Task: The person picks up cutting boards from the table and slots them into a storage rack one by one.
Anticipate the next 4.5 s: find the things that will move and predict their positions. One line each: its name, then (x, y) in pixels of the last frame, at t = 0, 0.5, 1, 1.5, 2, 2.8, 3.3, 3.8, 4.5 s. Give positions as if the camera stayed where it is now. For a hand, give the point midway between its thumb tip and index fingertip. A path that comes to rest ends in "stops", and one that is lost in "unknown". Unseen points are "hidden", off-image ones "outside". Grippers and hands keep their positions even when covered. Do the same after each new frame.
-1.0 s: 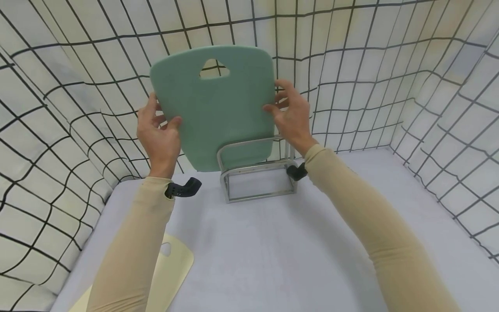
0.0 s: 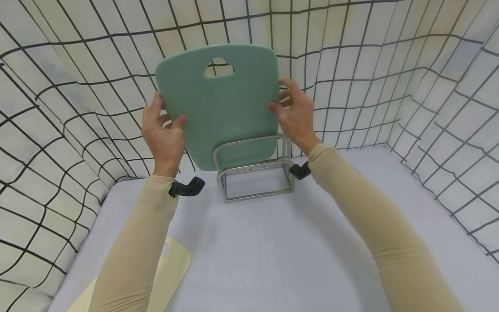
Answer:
green cutting board: (224, 108) (229, 108) (233, 110) (237, 112) (240, 113) (244, 116) (245, 117) stops
left hand: (166, 103) (173, 102) (177, 103) (180, 105) (185, 106) (189, 109) (192, 111) stops
right hand: (262, 93) (268, 93) (270, 94) (273, 96) (276, 97) (279, 101) (281, 102) stops

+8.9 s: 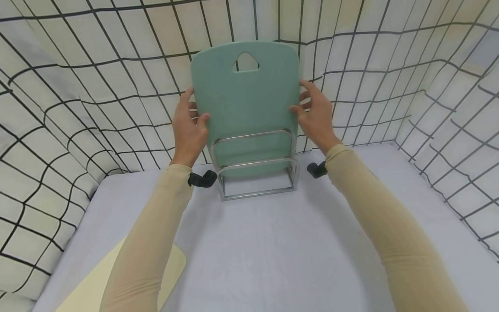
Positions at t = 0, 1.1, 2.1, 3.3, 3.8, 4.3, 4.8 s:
left hand: (193, 101) (193, 101) (190, 106) (181, 132) (172, 146) (166, 157) (157, 169)
right hand: (286, 95) (285, 95) (289, 98) (272, 115) (260, 128) (249, 147) (232, 169)

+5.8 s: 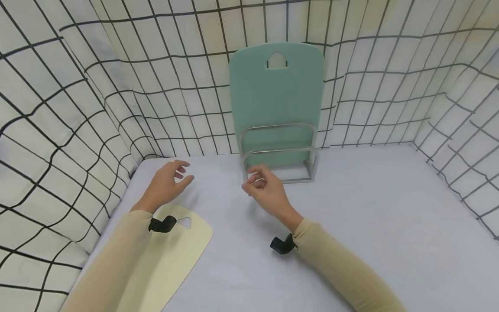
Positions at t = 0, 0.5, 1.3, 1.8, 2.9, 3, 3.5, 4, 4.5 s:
left hand: (181, 171) (174, 183) (166, 196) (165, 200) (161, 209) stops
right hand: (236, 179) (228, 191) (218, 205) (208, 214) (200, 226) (200, 226) (205, 226) stops

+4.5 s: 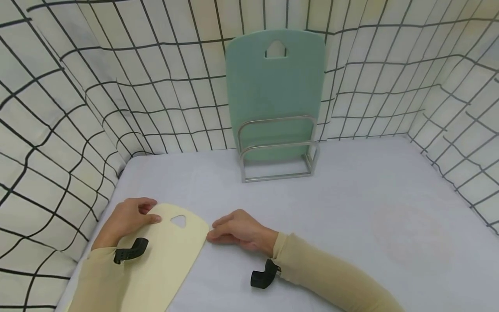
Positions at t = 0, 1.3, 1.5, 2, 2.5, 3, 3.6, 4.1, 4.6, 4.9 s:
cream cutting board: (154, 266) (155, 261) (154, 261) (153, 263) (152, 262) (154, 262) (155, 260) (160, 258) (166, 257) (172, 256)
right hand: (202, 230) (204, 226) (203, 228) (200, 231) (201, 232) (202, 231) (200, 228) (203, 223) (206, 218) (208, 213)

